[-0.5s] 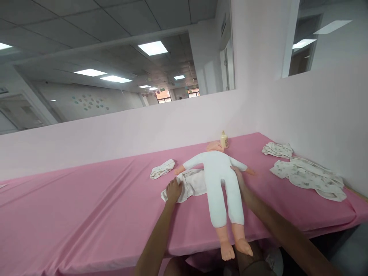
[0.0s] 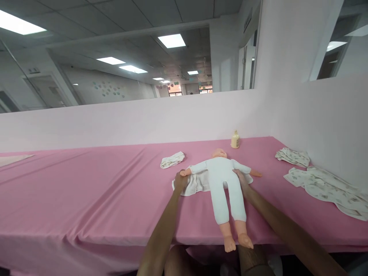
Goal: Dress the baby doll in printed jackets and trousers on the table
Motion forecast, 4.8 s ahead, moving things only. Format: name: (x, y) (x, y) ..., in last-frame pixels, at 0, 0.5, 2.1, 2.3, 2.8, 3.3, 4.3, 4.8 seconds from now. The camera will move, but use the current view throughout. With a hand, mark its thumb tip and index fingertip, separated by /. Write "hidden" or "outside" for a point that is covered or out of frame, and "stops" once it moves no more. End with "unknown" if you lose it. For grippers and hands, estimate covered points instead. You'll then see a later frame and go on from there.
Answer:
baby doll with white body: (224, 178) (221, 180) (221, 183) (221, 183) (220, 181) (217, 178) stops
white printed baby jacket: (198, 182) (200, 181) (201, 170) (201, 171) (207, 170) (235, 173) hidden (233, 180)
left hand: (186, 173)/(187, 175) (179, 167)/(179, 165) (198, 185)/(203, 179) (197, 191)/(201, 186) (234, 173)/(239, 164) (235, 163)/(235, 159) (242, 178)/(242, 170) (249, 172)/(245, 168)
right hand: (233, 170)/(226, 176) (210, 170)/(208, 162) (207, 160)/(204, 160) (208, 164)/(205, 163) (264, 178)/(262, 179) (246, 187)/(246, 190) unknown

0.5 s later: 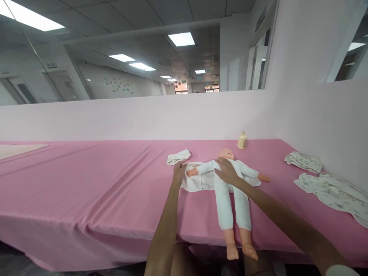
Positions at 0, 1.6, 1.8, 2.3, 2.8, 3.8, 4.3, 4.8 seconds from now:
baby doll with white body: (229, 180) (227, 183) (228, 183) (226, 181) (223, 178) (220, 180) (223, 178) (222, 177)
white printed baby jacket: (206, 179) (208, 169) (208, 170) (214, 169) (243, 174) hidden (240, 181) (238, 180)
left hand: (186, 164)/(186, 162) (205, 184)/(210, 178) (204, 190)/(208, 185) (242, 173)/(247, 165) (243, 164)/(243, 159) (250, 179)/(250, 172) (258, 173)/(254, 169) (255, 164)/(253, 159)
right hand: (217, 169)/(215, 161) (214, 159)/(211, 159) (215, 163)/(212, 161) (272, 181)/(270, 182) (254, 189)/(254, 192) unknown

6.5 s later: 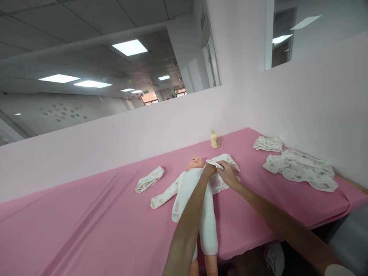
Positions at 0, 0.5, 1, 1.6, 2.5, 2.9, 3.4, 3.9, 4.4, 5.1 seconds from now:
white printed baby jacket: (215, 176) (214, 176) (207, 181) (202, 184) (201, 181) (198, 180) stops

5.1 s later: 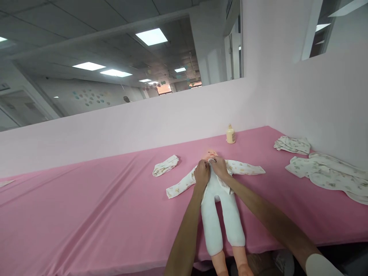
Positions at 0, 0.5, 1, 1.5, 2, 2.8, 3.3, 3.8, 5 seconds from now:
right hand: (212, 160)/(209, 162) (211, 161)/(208, 163) (212, 167)/(205, 168) (213, 168)/(206, 169) (213, 170)/(208, 170) (215, 161)/(211, 162) (213, 161)/(210, 161) (211, 163)/(207, 164) (213, 168)/(207, 167)

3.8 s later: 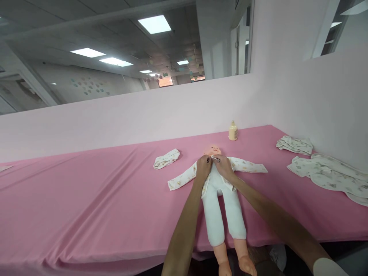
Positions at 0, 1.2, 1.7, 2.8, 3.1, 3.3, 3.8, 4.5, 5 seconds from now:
right hand: (214, 159)/(209, 159) (215, 163)/(209, 162) (215, 164)/(208, 161) (213, 166)/(210, 163) (220, 166)/(217, 167) (222, 166)/(221, 170) (222, 162)/(222, 168) (216, 164)/(213, 167) (216, 169)/(209, 168)

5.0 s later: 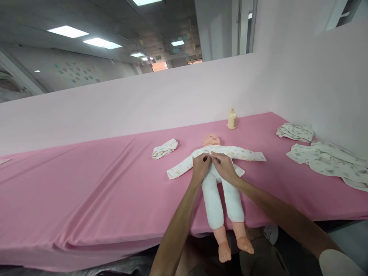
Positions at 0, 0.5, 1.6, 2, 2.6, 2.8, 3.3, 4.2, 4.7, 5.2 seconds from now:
left hand: (210, 157)/(214, 159) (208, 156)/(209, 161) (201, 165)/(203, 168) (212, 166)/(214, 167) (210, 168)/(214, 171) (212, 167)/(216, 171) (213, 167)/(215, 167) (212, 167)/(214, 168) (211, 168)/(214, 174) (211, 166)/(215, 171)
right hand: (214, 158)/(207, 157) (215, 162)/(207, 155) (224, 162)/(221, 164) (219, 164)/(215, 164) (218, 169)/(212, 168) (218, 169)/(210, 167) (221, 166)/(216, 166) (222, 164)/(216, 163) (217, 169)/(211, 166) (219, 174)/(209, 169)

